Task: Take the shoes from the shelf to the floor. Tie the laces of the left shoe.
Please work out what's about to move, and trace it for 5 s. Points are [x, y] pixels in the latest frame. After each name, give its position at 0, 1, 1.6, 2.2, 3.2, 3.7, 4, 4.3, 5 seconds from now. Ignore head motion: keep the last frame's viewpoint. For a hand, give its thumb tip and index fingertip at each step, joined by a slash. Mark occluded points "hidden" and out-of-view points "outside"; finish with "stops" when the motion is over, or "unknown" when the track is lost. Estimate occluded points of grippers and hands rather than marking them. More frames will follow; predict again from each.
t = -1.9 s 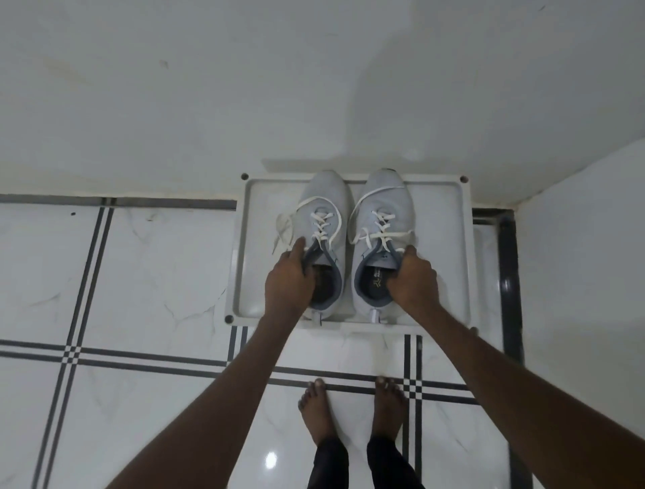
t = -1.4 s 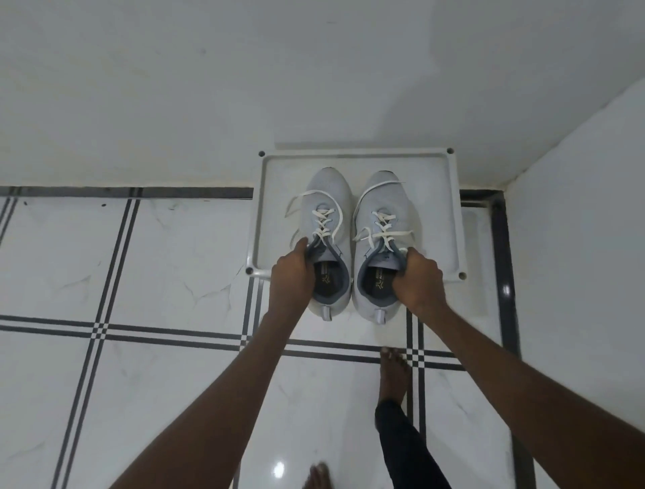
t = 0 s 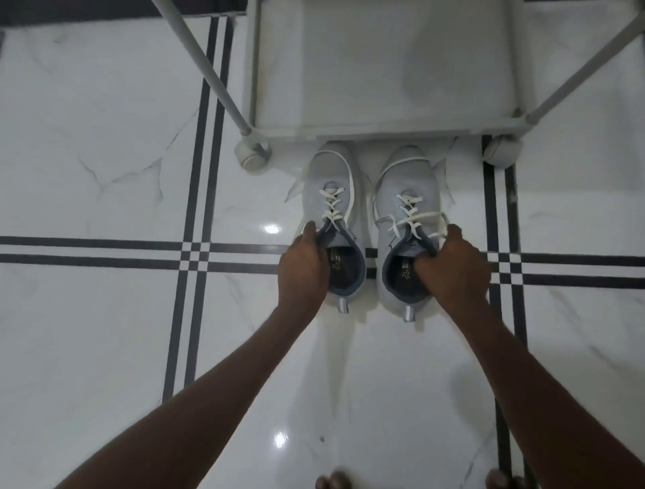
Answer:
grey sneaker with white laces: [335, 224] [286, 240] [282, 244] [285, 242] [285, 246] [280, 251] [280, 253] [281, 249] [284, 247]
left hand: [312, 240]/[313, 226] [257, 250]/[256, 255] [259, 225]/[253, 239] [272, 254]/[269, 250] [254, 237]/[258, 250] [283, 217]/[288, 218] [278, 211]/[278, 228] [248, 218]/[252, 213] [228, 233]/[238, 231]
right hand: [424, 252]/[446, 233] [310, 230]/[312, 232] [300, 241]/[292, 234] [299, 238]/[297, 240] [309, 220]/[310, 242] [282, 183]/[276, 188] [279, 193]/[273, 200] [291, 223]/[272, 220] [319, 188]/[318, 188]

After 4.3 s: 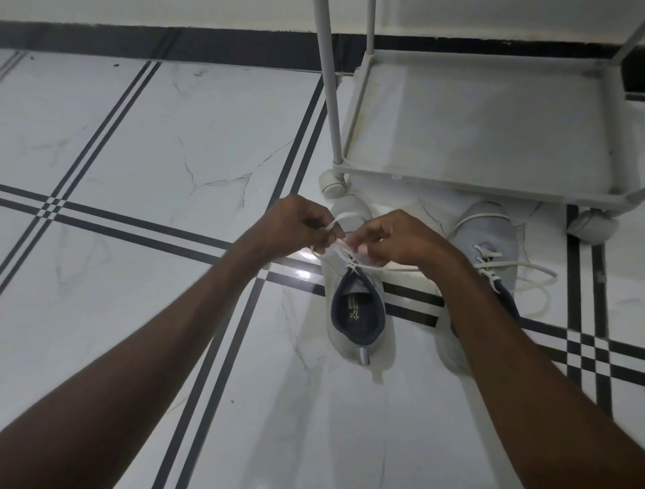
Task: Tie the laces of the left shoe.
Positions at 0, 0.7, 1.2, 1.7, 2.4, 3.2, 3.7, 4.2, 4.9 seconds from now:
left hand: [332, 236]/[335, 233] [305, 248]/[313, 249] [337, 270]/[316, 234] [318, 278]/[333, 272] [298, 286]/[311, 289] [335, 260]/[346, 252] [339, 264]/[343, 266] [340, 257]/[345, 262] [344, 260]/[343, 260]
right hand: [369, 250]/[352, 244] [402, 224]/[401, 224] [375, 271]/[368, 260] [386, 276]/[379, 275] [397, 291]/[391, 289] [352, 263]/[345, 255] [340, 256]/[342, 239] [345, 254]/[346, 259] [354, 269]/[343, 261]

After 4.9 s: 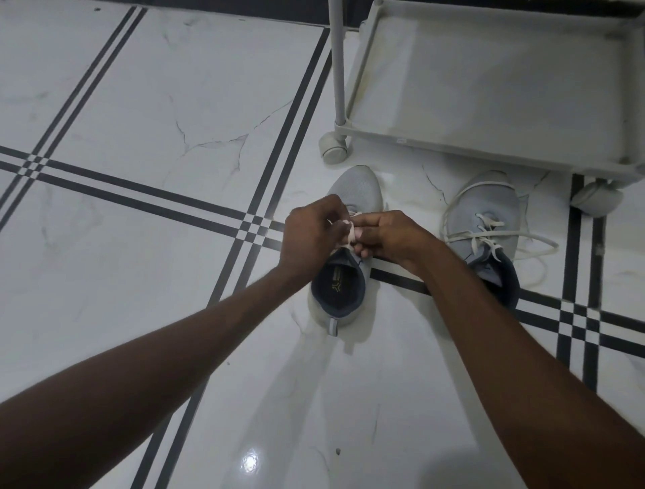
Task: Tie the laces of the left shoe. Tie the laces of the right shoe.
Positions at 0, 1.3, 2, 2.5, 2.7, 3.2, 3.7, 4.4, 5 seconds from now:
grey sneaker with white laces: [485, 249] [485, 249] [485, 249] [485, 249] [485, 249] [492, 258] [493, 259] [493, 264] [501, 259]
left hand: [346, 224]/[344, 224] [330, 254]/[318, 255] [299, 269]/[300, 273] [349, 239]/[344, 222] [425, 229]/[426, 221] [466, 253]/[463, 247] [456, 262]/[453, 258] [465, 237]/[454, 255] [501, 232]/[506, 232]
right hand: [355, 235]/[343, 227] [363, 222]/[354, 221] [379, 240]/[374, 231] [379, 213]/[379, 216] [444, 214]/[439, 218] [522, 268]/[518, 267] [530, 272]/[525, 273] [525, 258]/[537, 276] [551, 199]/[541, 205]

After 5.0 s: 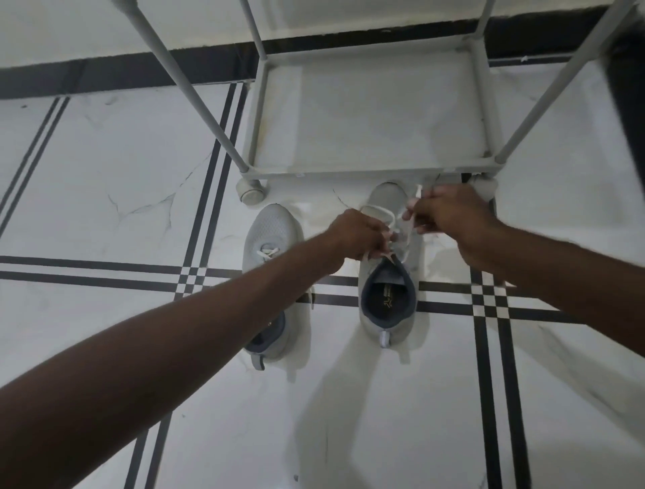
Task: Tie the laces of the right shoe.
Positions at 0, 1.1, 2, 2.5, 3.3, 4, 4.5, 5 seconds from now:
grey sneaker with white laces: [389, 262] [385, 261] [391, 255] [384, 259] [383, 261] [380, 264] stops
left hand: [383, 239]/[391, 237] [370, 221]/[368, 220] [377, 265]/[374, 256] [363, 260]/[366, 256] [347, 270]/[345, 269] stops
right hand: [411, 204]/[407, 210] [398, 225]/[394, 231] [406, 257]/[398, 250] [406, 258]/[407, 263] [419, 266]/[435, 259] [399, 276]/[416, 275] [414, 273]/[427, 271] [386, 268]/[387, 267]

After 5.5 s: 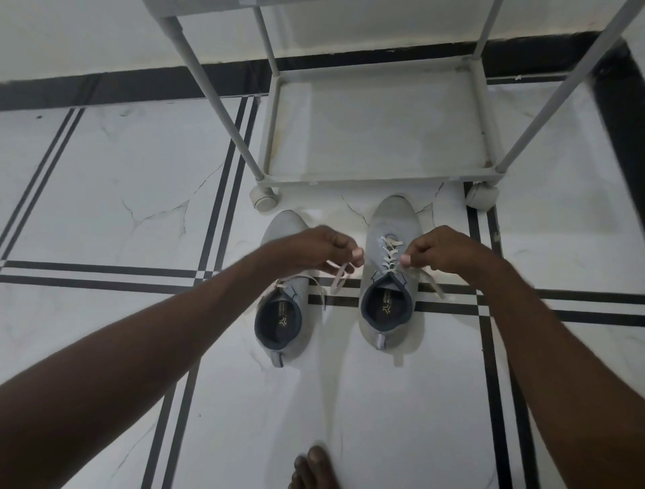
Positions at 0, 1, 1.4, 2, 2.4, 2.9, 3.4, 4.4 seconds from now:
left hand: [361, 255]/[358, 268] [377, 252]/[376, 251] [387, 247]/[388, 253] [382, 244]/[376, 242] [354, 252]/[356, 251] [364, 276]/[357, 269] [390, 259]/[363, 259] [365, 291]/[360, 290]
right hand: [399, 264]/[402, 266] [383, 250]/[383, 240] [383, 255]/[386, 242] [396, 254]/[383, 249] [413, 248]/[416, 244] [411, 244]/[412, 242] [411, 243]/[404, 240] [408, 237]/[401, 234]

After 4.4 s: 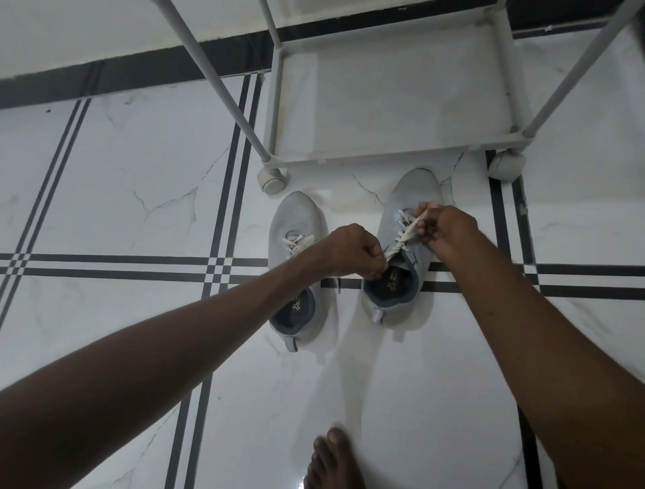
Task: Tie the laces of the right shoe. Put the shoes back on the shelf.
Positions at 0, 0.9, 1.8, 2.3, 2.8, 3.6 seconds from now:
grey sneaker with white laces: [295, 263] [295, 263] [295, 268] [302, 245] hidden hidden
grey sneaker with white laces: [404, 245] [408, 249] [383, 251] [364, 246] hidden hidden
left hand: [380, 270]/[374, 270] [357, 261]/[362, 268] [280, 316]/[268, 286] [290, 283]/[283, 268] unknown
right hand: [426, 212]/[418, 209] [438, 221]/[434, 221] [378, 269]/[396, 252] [377, 273]/[386, 251] unknown

